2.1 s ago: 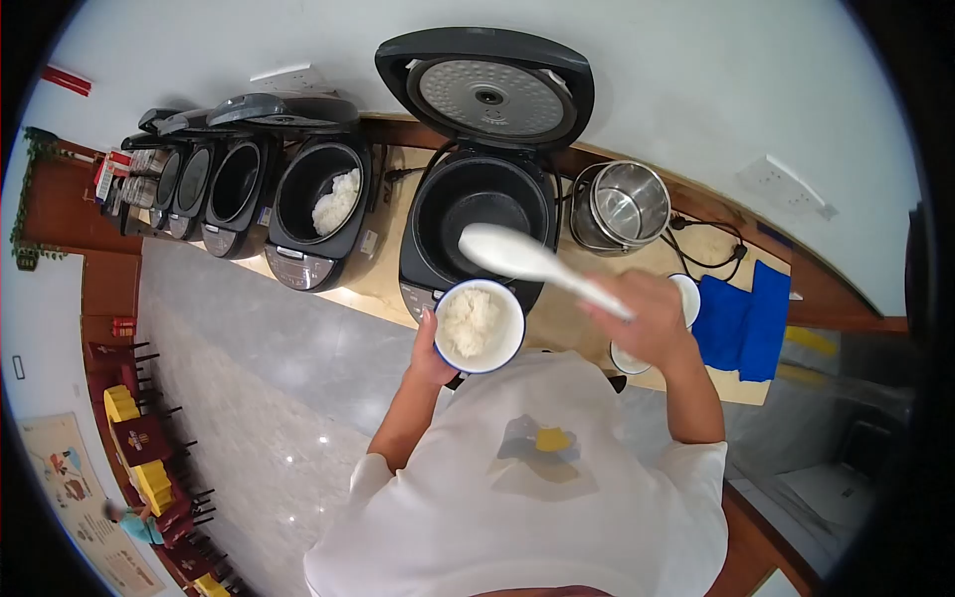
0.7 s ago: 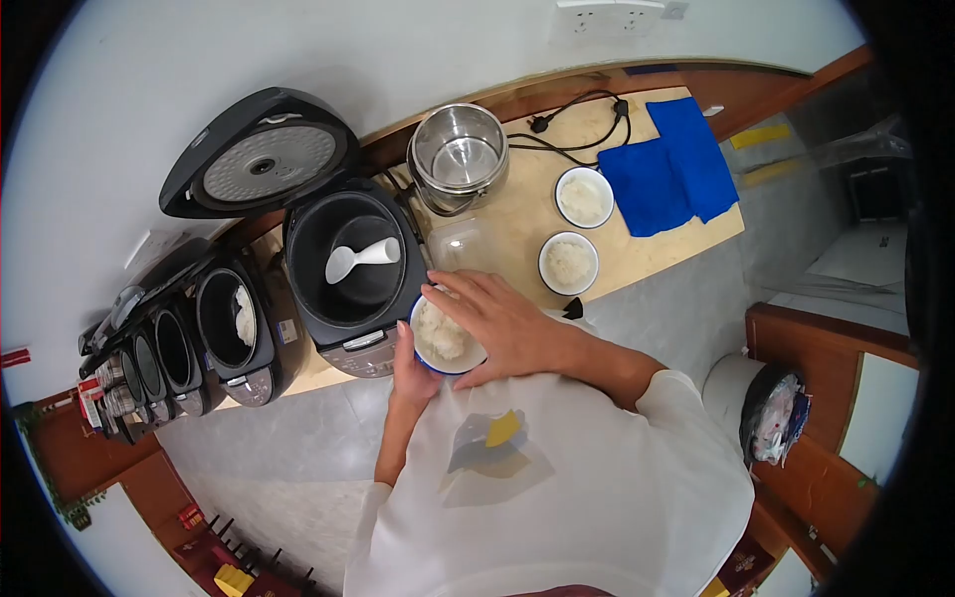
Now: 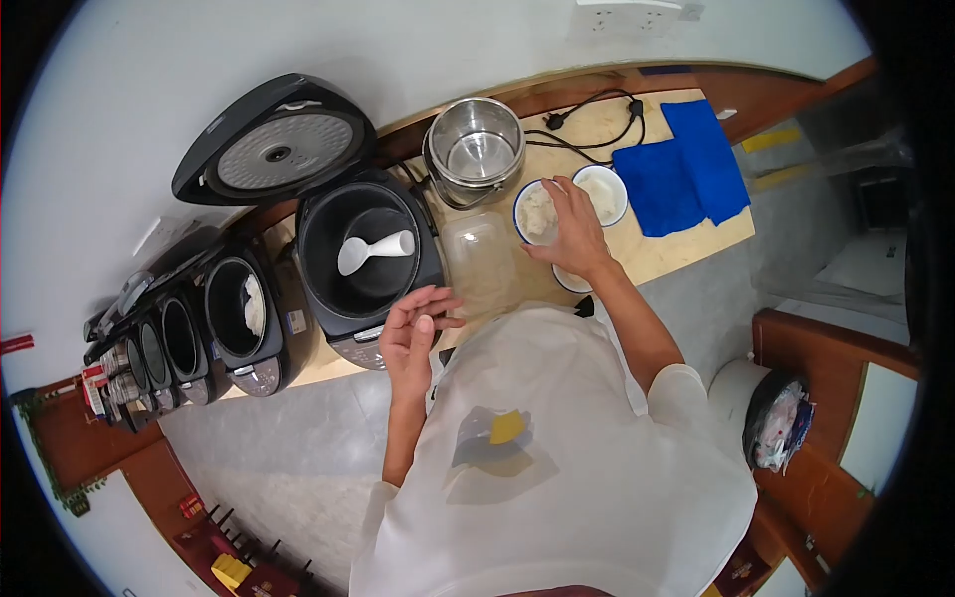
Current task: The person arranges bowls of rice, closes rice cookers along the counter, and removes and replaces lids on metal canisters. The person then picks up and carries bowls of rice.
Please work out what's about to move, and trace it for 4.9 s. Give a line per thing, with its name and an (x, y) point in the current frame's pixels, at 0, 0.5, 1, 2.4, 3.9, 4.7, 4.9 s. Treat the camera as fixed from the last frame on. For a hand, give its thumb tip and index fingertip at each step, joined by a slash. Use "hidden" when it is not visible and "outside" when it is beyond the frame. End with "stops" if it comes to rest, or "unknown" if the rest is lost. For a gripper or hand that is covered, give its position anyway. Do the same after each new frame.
white rice paddle: (375, 249) (375, 249) (375, 249) (523, 135) (496, 148) stops
left hand: (423, 315)/(432, 287) (367, 308)/(375, 300) (375, 299)/(375, 295) (391, 294)/(389, 293) stops
right hand: (531, 246)/(546, 182) (525, 244)/(534, 180) (532, 238)/(544, 180) (543, 155)/(560, 134) (566, 149)/(571, 141) (638, 165)/(632, 174) (641, 164)/(635, 177)

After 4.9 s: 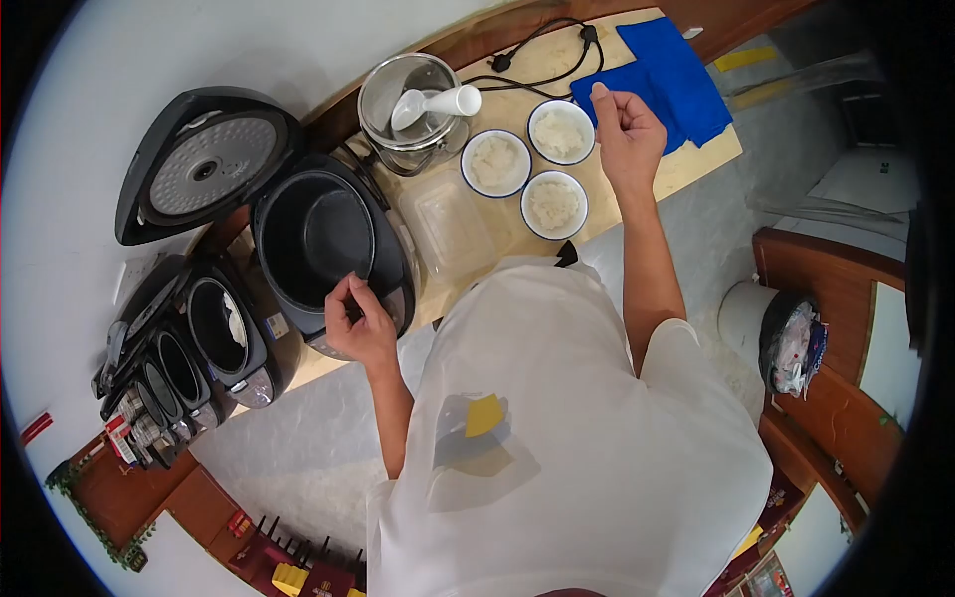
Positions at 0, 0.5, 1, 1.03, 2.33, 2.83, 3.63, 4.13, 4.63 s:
right hand: (596, 88)/(592, 104) (582, 99)/(581, 110) (519, 133)/(525, 131) (518, 136)/(526, 129) (492, 204)/(491, 134) (489, 206)/(494, 130) (492, 191)/(499, 128) stops

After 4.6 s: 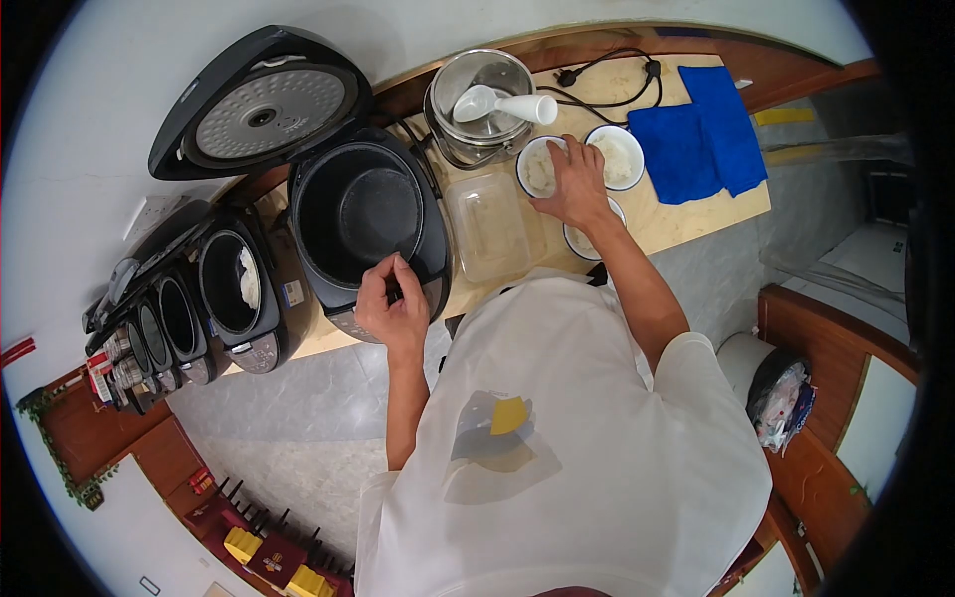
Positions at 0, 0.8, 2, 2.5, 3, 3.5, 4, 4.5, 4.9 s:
right hand: (539, 201)/(551, 144) (537, 204)/(552, 144) (535, 187)/(543, 184) (436, 266)/(426, 244) (428, 277)/(413, 249) (426, 282)/(409, 255) (416, 277)/(407, 260) (414, 273)/(407, 259) (419, 269)/(406, 258)

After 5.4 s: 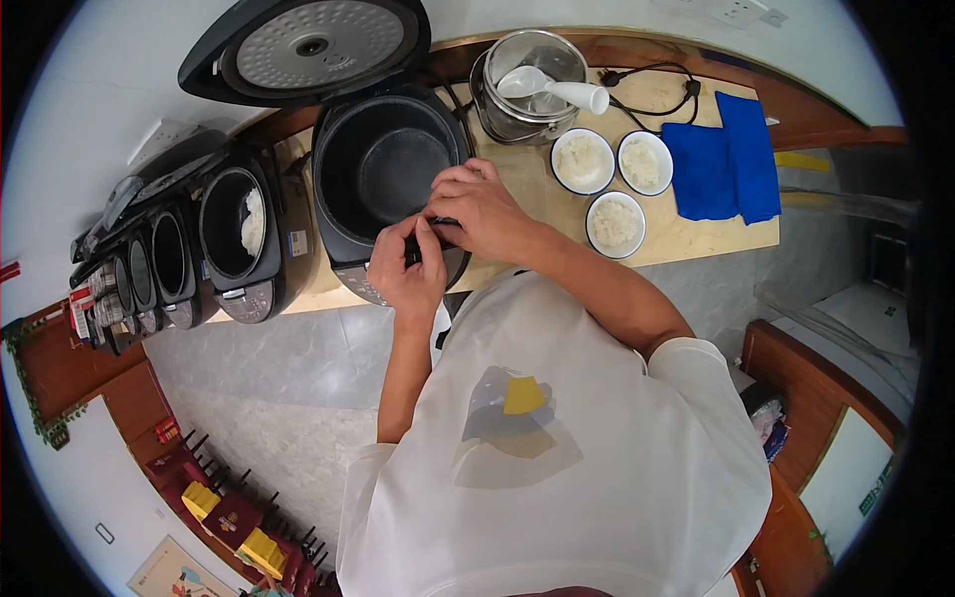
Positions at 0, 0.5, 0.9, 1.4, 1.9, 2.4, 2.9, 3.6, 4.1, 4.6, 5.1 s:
brown rice cooker: (391, 181) (391, 181) (391, 181) (391, 181) (391, 181) (391, 181) (391, 181) (370, 183) (372, 186) (390, 183) (387, 183)
left hand: (420, 219)/(419, 218) (422, 219)/(420, 216) (407, 226)/(406, 224) (343, 209)/(314, 189) (350, 210)/(317, 188) (350, 208)/(325, 187) (346, 209)/(326, 189) (337, 206)/(313, 189) (277, 262)/(302, 222) (351, 245)/(318, 219) (345, 248)/(313, 222)
right hand: (443, 233)/(434, 219) (439, 234)/(432, 212) (424, 227)/(424, 170) (411, 198)/(428, 144) (412, 191)/(430, 140) (406, 171)/(435, 130) (409, 168)/(437, 134) (361, 2)/outside (411, 204)/(407, 148) (426, 229)/(435, 182) (425, 231)/(430, 188)

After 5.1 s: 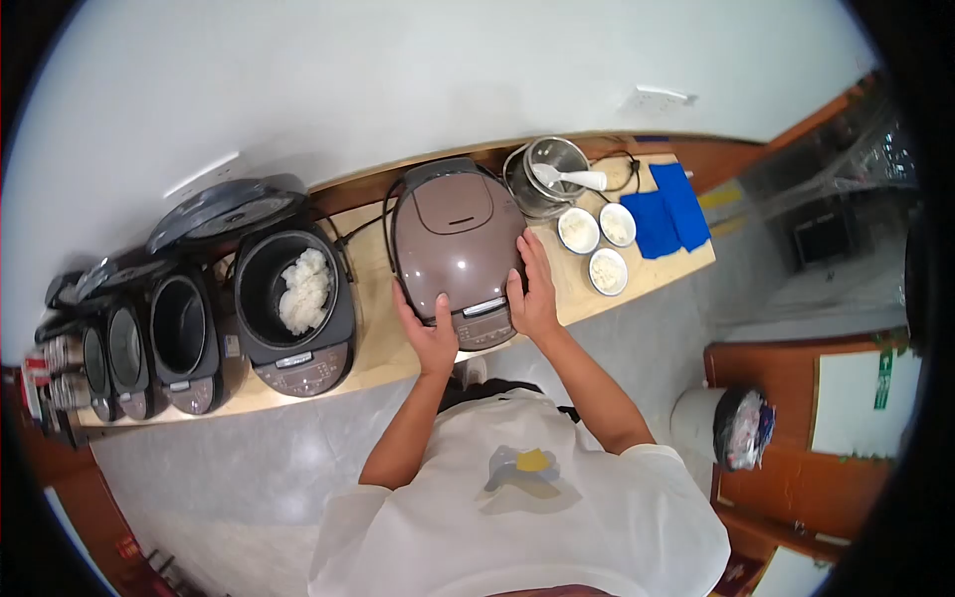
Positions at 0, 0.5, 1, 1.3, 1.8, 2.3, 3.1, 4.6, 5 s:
left hand: (442, 297)/(396, 281) (423, 352)/(415, 342) (264, 382)/(259, 374) (234, 368)/(222, 351) (260, 349)/(240, 330) (260, 350)/(237, 330) (301, 439)/(298, 429) (153, 392)/(153, 376) (166, 374)/(157, 361)
right hand: (515, 274)/(522, 240) (515, 276)/(520, 249) (341, 227)/(354, 187) (305, 222)/(311, 202) (317, 322)/(326, 291) (320, 321)/(327, 292) (321, 323)/(329, 297) (170, 351)/(175, 328) (182, 362)/(183, 334)

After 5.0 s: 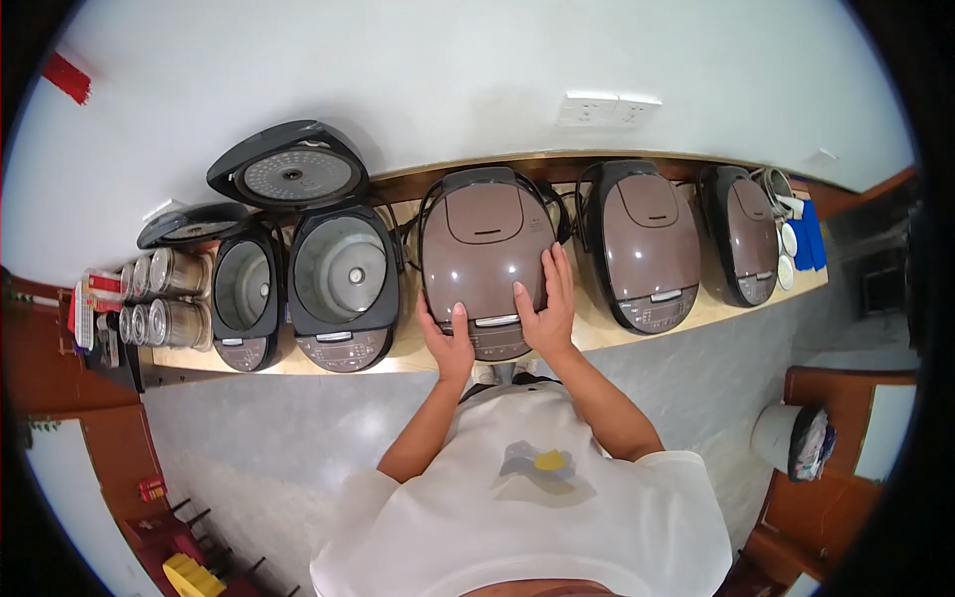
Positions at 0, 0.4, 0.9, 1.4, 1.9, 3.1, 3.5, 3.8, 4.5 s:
brown rice cooker: (486, 261) (486, 260) (494, 257) (508, 253) stops
brown rice cooker: (343, 281) (343, 281) (343, 281) (332, 283) (372, 273) (380, 278) (379, 277) (379, 276) (370, 268)
left hand: (458, 305)/(423, 289) (456, 307)/(421, 290) (446, 315)/(421, 292) (295, 328)/(294, 316) (251, 309)/(275, 283) (294, 308)/(281, 287) (296, 308)/(280, 288) (297, 309)/(283, 288) (298, 325)/(286, 309)
right hand: (521, 288)/(547, 252) (521, 288)/(545, 252) (529, 282)/(541, 256) (327, 149)/(347, 121) (347, 286)/(357, 252) (363, 300)/(373, 266) stops

